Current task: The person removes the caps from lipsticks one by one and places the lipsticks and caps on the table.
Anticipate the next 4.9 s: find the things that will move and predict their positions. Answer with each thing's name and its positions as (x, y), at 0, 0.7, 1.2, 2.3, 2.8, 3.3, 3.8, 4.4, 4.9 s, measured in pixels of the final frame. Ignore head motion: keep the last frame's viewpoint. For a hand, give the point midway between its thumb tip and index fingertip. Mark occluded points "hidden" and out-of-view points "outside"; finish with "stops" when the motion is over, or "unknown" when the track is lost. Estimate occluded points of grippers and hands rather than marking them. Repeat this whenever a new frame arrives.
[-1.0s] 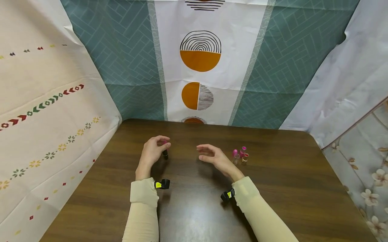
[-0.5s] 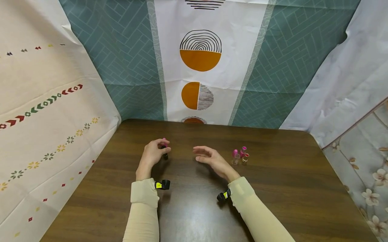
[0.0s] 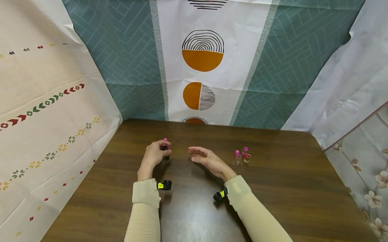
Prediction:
black lipstick cap: (164, 149) (166, 149) (171, 147) (187, 146) (194, 147) (199, 149) (210, 148) (216, 146) (215, 146)
black and copper lipstick: (167, 157) (170, 158) (176, 156) (187, 157) (194, 157) (199, 159) (209, 158) (215, 157) (215, 155)
left hand: (168, 148) (168, 148) (174, 145) (189, 142) (196, 143) (201, 143) (211, 144) (218, 141) (217, 138)
right hand: (189, 154) (183, 155) (183, 155) (186, 157) (191, 157) (196, 158) (206, 158) (212, 156) (213, 155)

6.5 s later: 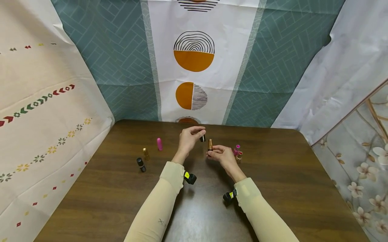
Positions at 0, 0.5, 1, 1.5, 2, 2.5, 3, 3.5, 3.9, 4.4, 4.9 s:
left hand: (203, 129) (204, 131) (203, 134) (202, 139) (203, 141) (204, 142) (199, 134) (197, 133) (194, 134) (187, 132) (181, 131)
right hand: (207, 150) (208, 146) (206, 144) (204, 146) (206, 147) (207, 148) (208, 142) (211, 136) (208, 138) (203, 141) (196, 144)

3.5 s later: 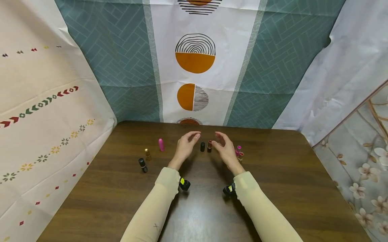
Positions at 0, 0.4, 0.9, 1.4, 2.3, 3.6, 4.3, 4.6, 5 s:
pink lipstick cap: (161, 142) (161, 142) (161, 142) (161, 142) hidden (162, 141) (162, 141) (165, 141) (172, 138)
pink lipstick: (162, 148) (162, 148) (162, 148) (162, 148) hidden hidden hidden (170, 148) (177, 146)
left hand: (198, 134) (195, 135) (188, 133) (183, 131) (170, 129) (164, 138) (164, 139) (167, 137) (174, 135)
right hand: (212, 137) (209, 138) (204, 142) (197, 144) (189, 144) (184, 144) stops

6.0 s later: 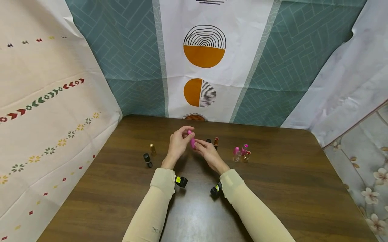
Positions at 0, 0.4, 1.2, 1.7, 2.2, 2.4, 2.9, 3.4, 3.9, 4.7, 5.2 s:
pink lipstick cap: (190, 134) (194, 135) (206, 139) (212, 140) (214, 140) (214, 140) (209, 136) (209, 144) (209, 148) stops
pink lipstick: (193, 144) (196, 145) (207, 150) (212, 151) (214, 151) stops
left hand: (192, 131) (197, 133) (209, 138) (214, 139) (216, 139) (216, 139) (210, 132) (210, 141) (210, 145) (210, 150) (209, 146)
right hand: (192, 142) (193, 143) (203, 148) (208, 150) (210, 150) (210, 150) (213, 154) (213, 151) stops

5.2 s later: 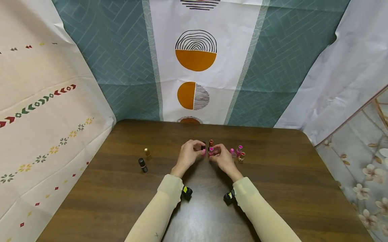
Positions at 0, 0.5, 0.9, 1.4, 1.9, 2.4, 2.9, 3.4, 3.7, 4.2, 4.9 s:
gold lipstick cap: (146, 151) (146, 151) (146, 151) (146, 151) (146, 151) hidden hidden hidden hidden (147, 150) (160, 149)
gold lipstick: (148, 156) (148, 156) (148, 156) (148, 156) (148, 156) hidden hidden hidden hidden (149, 157) (163, 155)
left hand: (204, 149) (199, 148) (197, 142) (193, 138) (177, 132) (159, 131) (155, 137) (153, 145) (151, 148) (149, 148) (160, 145)
right hand: (210, 153) (213, 150) (209, 147) (200, 149) (191, 151) (188, 150) (184, 151) (180, 152) (180, 153) (178, 155) (175, 156)

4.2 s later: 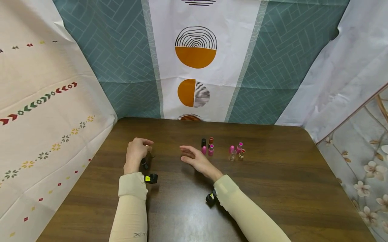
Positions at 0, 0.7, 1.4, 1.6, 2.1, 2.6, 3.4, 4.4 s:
gold lipstick cap: (147, 147) (160, 146) (171, 148) (172, 148) (181, 147) (192, 146) (199, 145) (198, 144)
gold lipstick: (149, 154) (163, 152) (174, 155) (175, 156) (181, 155) (192, 154) (200, 153) (206, 152)
left hand: (150, 145) (160, 142) (172, 144) (174, 144) (184, 143) (195, 142) (202, 141) (200, 138)
right hand: (179, 153) (176, 154) (174, 155) (174, 155) (178, 157) (188, 156) (197, 156) (203, 155)

